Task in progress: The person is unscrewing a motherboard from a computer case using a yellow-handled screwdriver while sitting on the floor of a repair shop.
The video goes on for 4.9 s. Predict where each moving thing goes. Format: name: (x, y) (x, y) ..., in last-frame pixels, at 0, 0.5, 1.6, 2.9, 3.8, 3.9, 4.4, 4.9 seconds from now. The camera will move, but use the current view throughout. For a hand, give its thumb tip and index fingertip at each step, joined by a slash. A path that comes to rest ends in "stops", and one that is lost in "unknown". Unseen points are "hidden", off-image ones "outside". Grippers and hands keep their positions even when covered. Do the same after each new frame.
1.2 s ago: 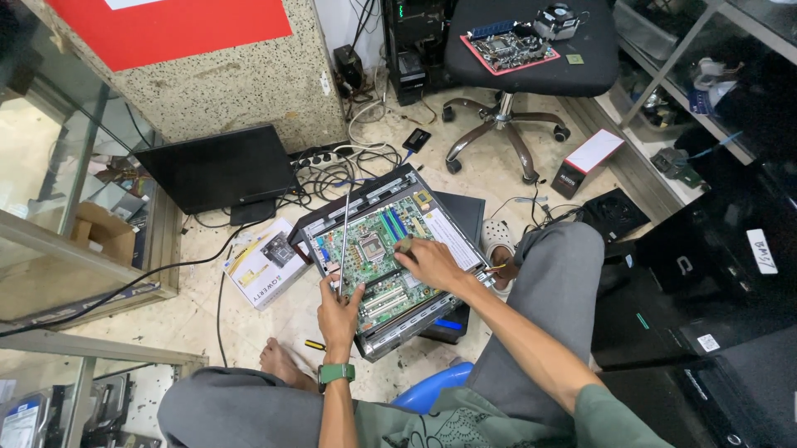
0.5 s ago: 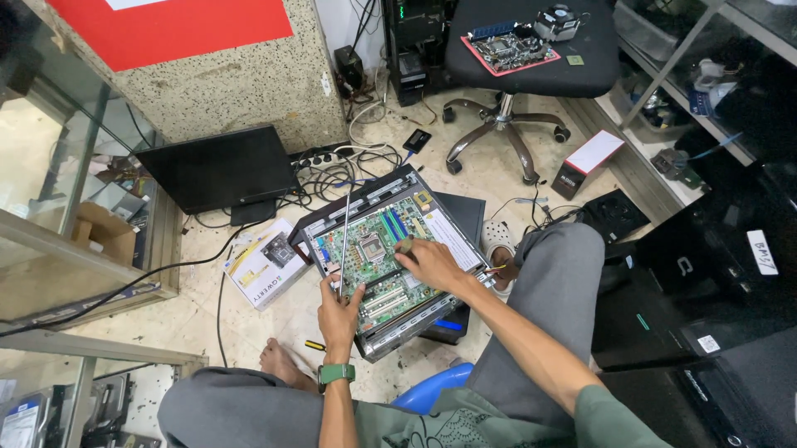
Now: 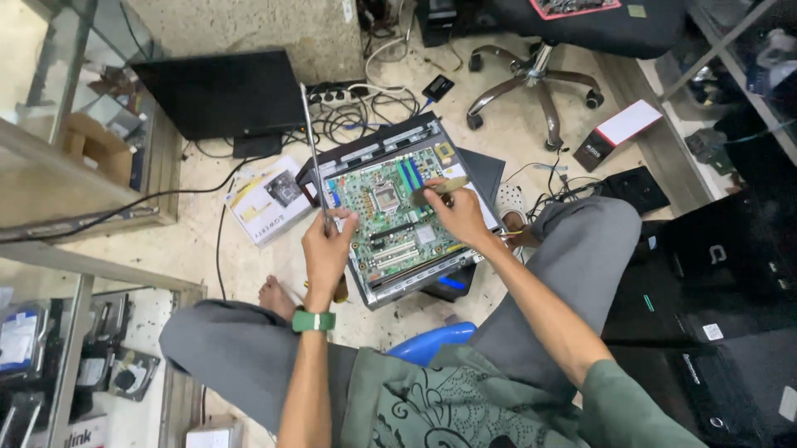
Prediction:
yellow-handled screwdriver: (446, 187) (378, 187) (391, 203) (379, 232) stops
long silver metal rod tool: (315, 159) (335, 165) (345, 168) (348, 172) stops
left hand: (352, 218)/(346, 218) (356, 218)/(343, 211) (362, 223)/(347, 203) (358, 222)/(344, 200) stops
right hand: (427, 193)/(425, 184) (366, 195)/(372, 196) (379, 209)/(389, 219) (370, 245)/(375, 248) (370, 243)/(374, 248) (369, 243)/(377, 250) (370, 242)/(373, 245) (373, 239)/(379, 247)

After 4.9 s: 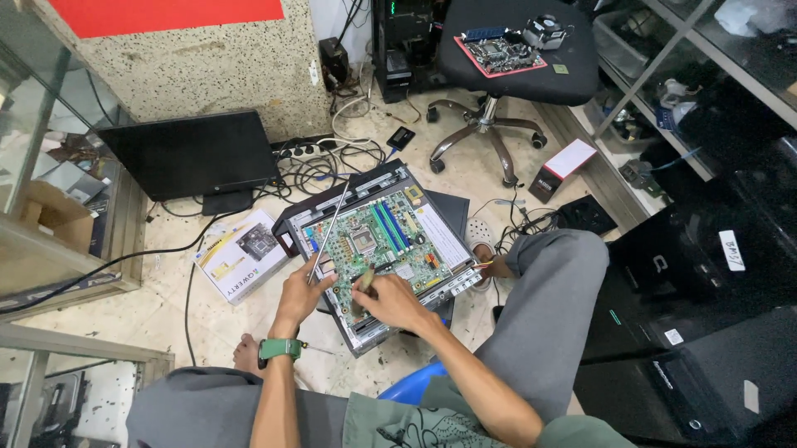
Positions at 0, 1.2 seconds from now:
right hand: (355, 293)/(361, 301) (347, 301)/(344, 297)

